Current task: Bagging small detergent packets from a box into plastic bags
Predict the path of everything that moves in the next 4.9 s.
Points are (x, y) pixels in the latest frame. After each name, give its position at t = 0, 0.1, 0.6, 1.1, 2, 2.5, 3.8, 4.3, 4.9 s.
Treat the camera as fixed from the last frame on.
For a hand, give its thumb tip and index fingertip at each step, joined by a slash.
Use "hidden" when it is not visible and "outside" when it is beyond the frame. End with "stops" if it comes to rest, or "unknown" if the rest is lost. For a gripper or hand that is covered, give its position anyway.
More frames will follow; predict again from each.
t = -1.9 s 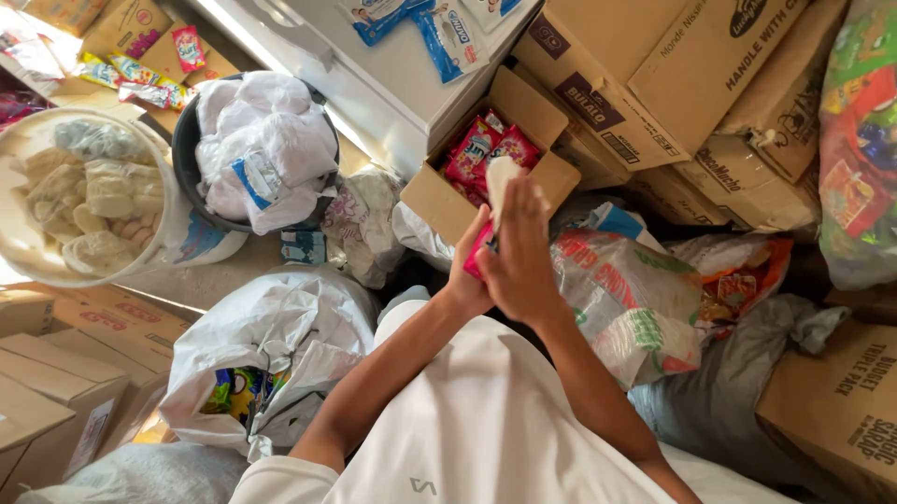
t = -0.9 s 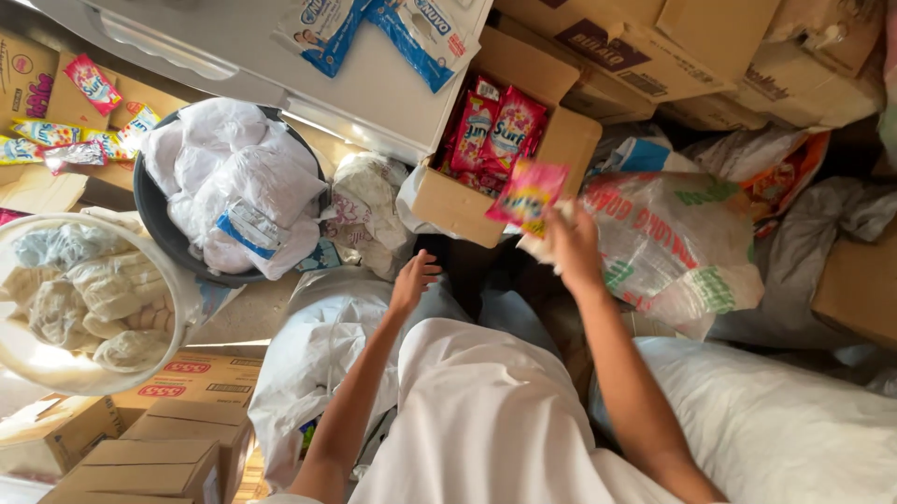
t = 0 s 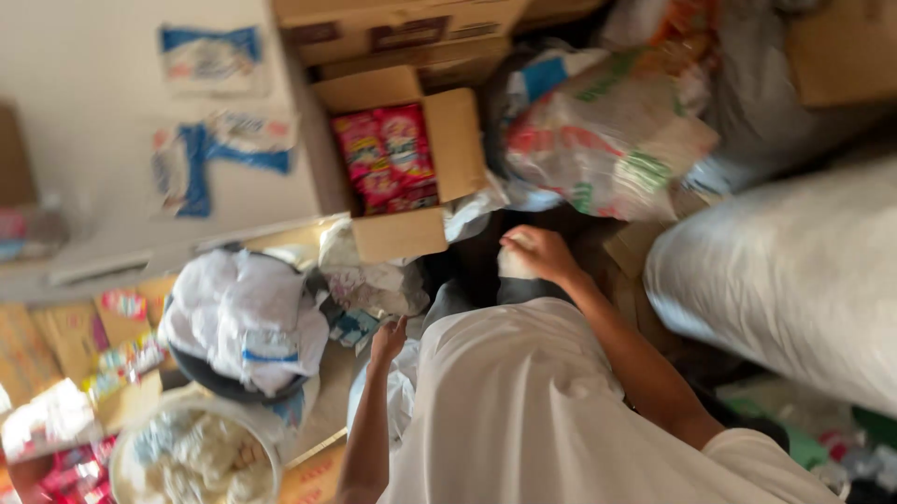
off-white wiping cloth: (514, 262) (577, 266) (701, 179) (724, 176) (780, 169) (759, 307) outside outside outside
pink Surf sachet: hidden hidden hidden hidden (747, 128) (613, 204) outside outside outside
plastic bag with red and green print: (610, 143) (610, 143) (643, 100) (639, 101) (764, 83) (840, 174) hidden hidden hidden
left hand: (406, 316)/(400, 330) (437, 287)/(430, 313) (661, 136)/(645, 145) (658, 77)/(637, 105) (674, 111)/(641, 139) (571, 156)/(646, 114) outside outside outside
right hand: (505, 244)/(504, 238) (576, 247)/(577, 241) (702, 161)/(690, 131) (590, 117)/(593, 129) (776, 147)/(783, 157) (766, 326)/(723, 257) outside outside outside

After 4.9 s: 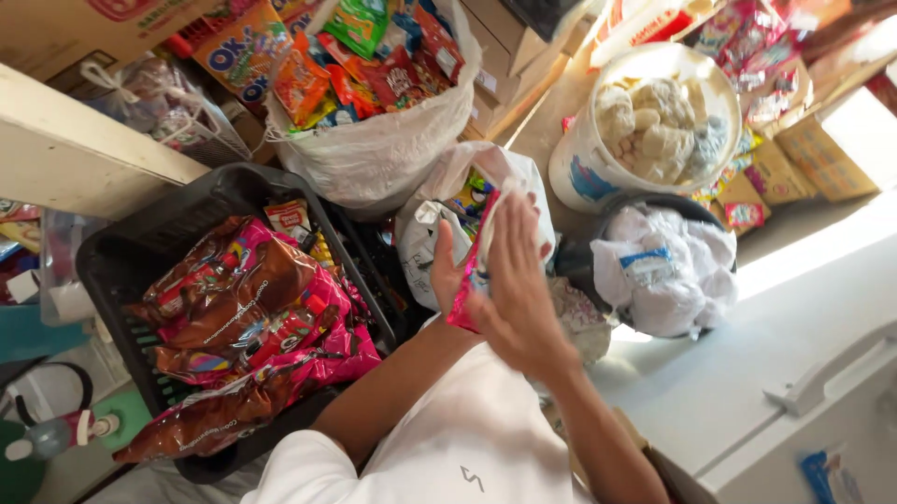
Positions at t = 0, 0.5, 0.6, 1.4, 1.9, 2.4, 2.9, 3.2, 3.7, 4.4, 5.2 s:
off-white wiping cloth: (505, 203) (485, 216) (467, 234) (485, 225) (497, 274) (587, 276) (658, 290) (540, 295) (559, 271) (605, 263) (576, 287)
pink Surf sachet: (476, 259) (484, 234) (476, 212) (492, 213) (485, 224) (540, 241) (571, 249) (574, 243) (556, 257) (589, 286) (564, 282)
left hand: (443, 218)/(508, 191) (427, 194)/(504, 162) (417, 185)/(495, 154) (432, 177)/(513, 137) (463, 204)/(490, 160) (503, 224)/(549, 214) (516, 200)/(604, 217) (529, 216)/(590, 207) (514, 239)/(563, 224) (535, 272)/(586, 278) (559, 239)/(585, 230)
right hand: (465, 299)/(494, 209) (453, 327)/(473, 218) (438, 344)/(458, 232) (458, 349)/(475, 238) (464, 318)/(473, 244) (591, 272)/(584, 255) (641, 311)/(667, 271) (508, 345)/(550, 275) (522, 348)/(554, 273) (543, 356)/(598, 260) (518, 357)/(580, 285)

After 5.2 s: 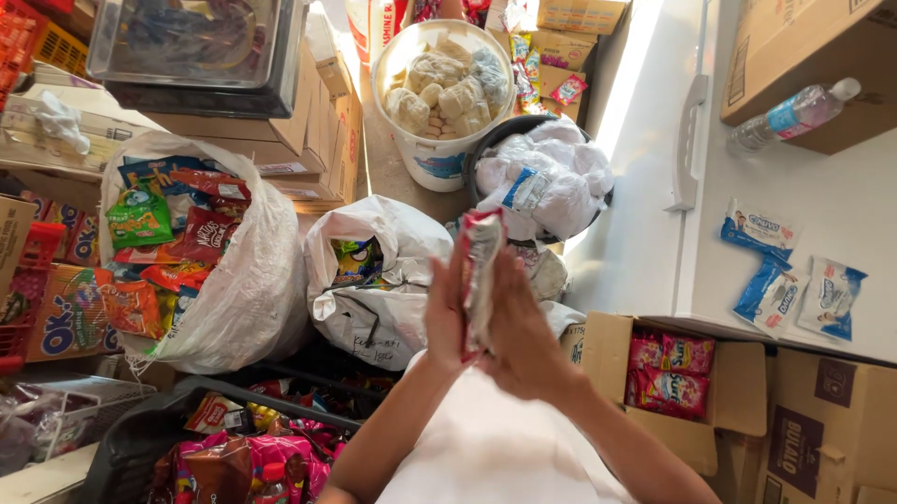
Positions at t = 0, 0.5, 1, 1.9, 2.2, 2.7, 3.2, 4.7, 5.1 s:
off-white wiping cloth: (484, 273) (497, 284) (539, 276) (529, 280) (577, 338) (584, 411) (578, 454) outside outside
pink Surf sachet: (474, 273) (478, 279) (520, 269) (530, 263) (524, 273) (546, 366) (548, 392) (678, 376) (678, 376)
left hand: (436, 244)/(467, 209) (445, 256)/(485, 247) (494, 239)/(538, 230) (511, 231)/(558, 221) (513, 220)/(566, 224) (570, 339)/(566, 352) (605, 362)/(628, 397) (555, 340)/(539, 326) (599, 467)/(591, 434)
right hand: (467, 375)/(490, 266) (492, 366)/(502, 265) (517, 330)/(538, 244) (518, 345)/(529, 264) (578, 340)/(551, 331) (566, 389)/(562, 401) (591, 460)/(572, 458) outside outside

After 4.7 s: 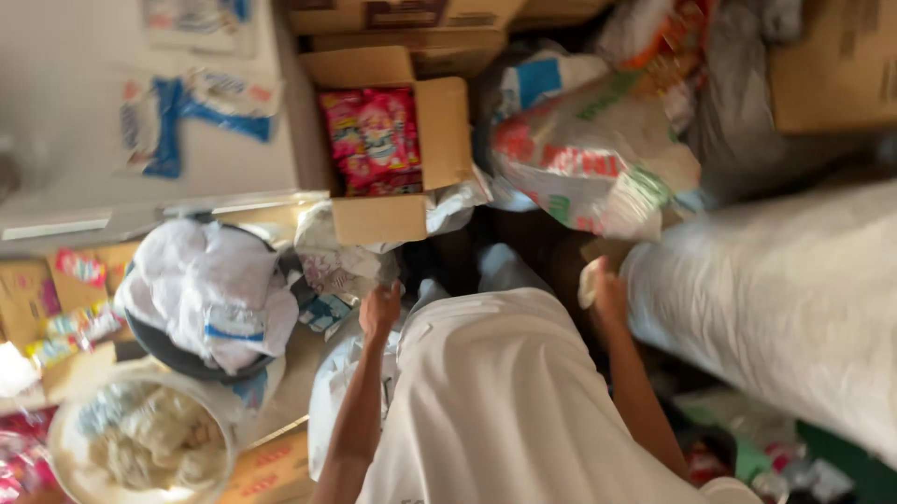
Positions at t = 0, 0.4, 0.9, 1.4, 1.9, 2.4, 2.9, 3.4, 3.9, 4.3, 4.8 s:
off-white wiping cloth: (589, 283) (629, 226) hidden hidden hidden (704, 201) (463, 401) outside outside outside outside
pink Surf twin sachet: hidden hidden hidden hidden (552, 148) (699, 154) (421, 407) (335, 457) outside outside outside
plastic bag with red and green print: (596, 157) (559, 162) (586, 159) (559, 169) (585, 158) (574, 170) stops
left hand: (397, 282)/(392, 294) (491, 248)/(466, 252) (616, 99)/(612, 97) (701, 46)/(688, 57) (686, 46)/(672, 53) (618, 152)/(604, 135) (377, 446)/(386, 396) (330, 474)/(326, 464) outside outside outside
right hand: (598, 284)/(602, 268) (621, 218)/(625, 220) (557, 187)/(552, 179) (544, 146)/(536, 154) (564, 148)/(568, 158) (668, 207)/(677, 205) (459, 405)/(434, 396) outside outside outside outside

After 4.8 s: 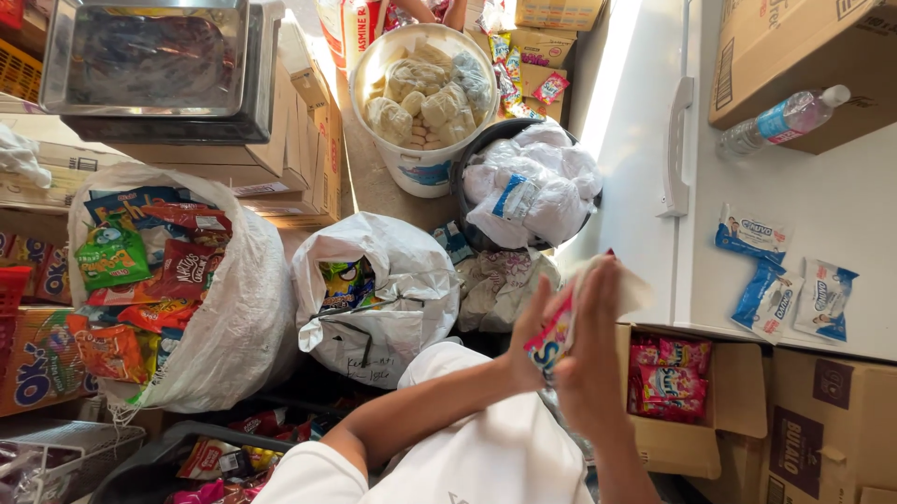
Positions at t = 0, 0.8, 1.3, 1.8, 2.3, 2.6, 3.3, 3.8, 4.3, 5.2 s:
off-white wiping cloth: (621, 287) (612, 277) (655, 285) (704, 319) (715, 340) (780, 364) (695, 437) outside outside (668, 406)
pink Surf twin sachet: (556, 329) (542, 316) (558, 309) (628, 302) (654, 280) (679, 363) (680, 367) (738, 389) (797, 453) (708, 368)
left hand: (542, 278)/(603, 281) (513, 269)/(575, 270) (539, 265)/(600, 274) (607, 251)/(660, 283) (622, 227)/(693, 268) (687, 301)/(759, 340) (661, 325)/(694, 335) (755, 303)/(835, 363) (785, 420)/(837, 445) (717, 310)/(760, 345)
right hand: (572, 367)/(596, 269) (543, 359)/(583, 259) (571, 345)/(623, 259) (614, 396)/(654, 292) (621, 404)/(664, 303) (693, 388)/(741, 312) (682, 398)/(699, 386) outside (672, 466)/(782, 452) (544, 461)/(638, 381)

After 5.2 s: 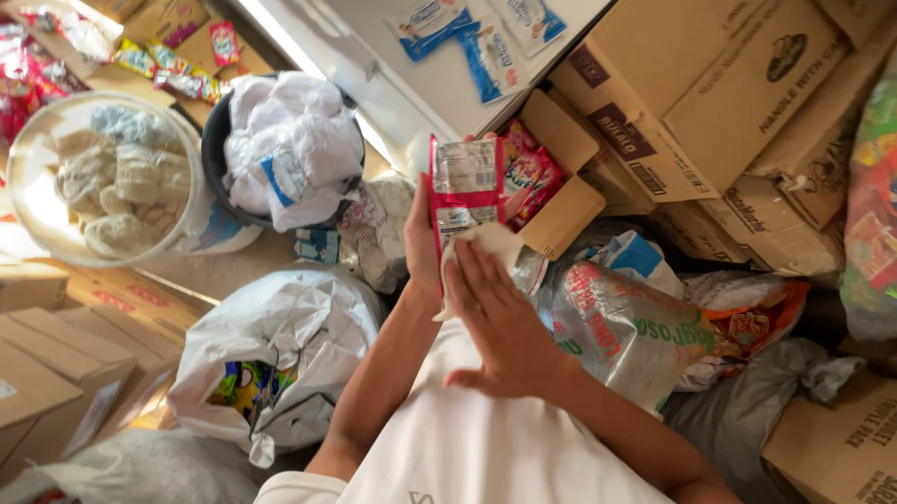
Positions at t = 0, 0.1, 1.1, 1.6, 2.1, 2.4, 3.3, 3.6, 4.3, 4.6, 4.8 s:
off-white wiping cloth: (479, 252) (496, 232) (601, 283) (611, 280) (480, 220) (386, 189) (554, 371) (561, 410) (615, 372) (675, 323) (703, 335)
pink Surf twin sachet: (467, 199) (473, 204) (616, 220) (617, 221) (460, 188) (366, 166) (551, 93) (557, 161) (553, 176) stops
plastic bag with red and green print: (621, 329) (621, 329) (621, 329) (621, 329) (621, 329) (621, 329) (621, 329) (621, 329) (684, 350) (739, 364) (768, 373)
left hand: (421, 156)/(473, 146) (428, 167)/(480, 155) (596, 181)/(652, 188) (596, 191)/(653, 203) (457, 280)/(438, 183) (338, 181)/(383, 158) (567, 126)/(568, 70) (571, 187)/(561, 144) (599, 383)/(604, 350) (650, 319)/(642, 315) (684, 316)/(685, 316)
right hand: (440, 390)/(448, 258) (445, 364)/(452, 243) (503, 365)/(569, 267) (496, 351)/(580, 260) (395, 322)/(430, 217) (328, 293)/(346, 194) (561, 373)/(566, 367) (571, 411)/(577, 410) (612, 378)/(608, 374) (692, 330)/(672, 333) (703, 374)/(718, 362)

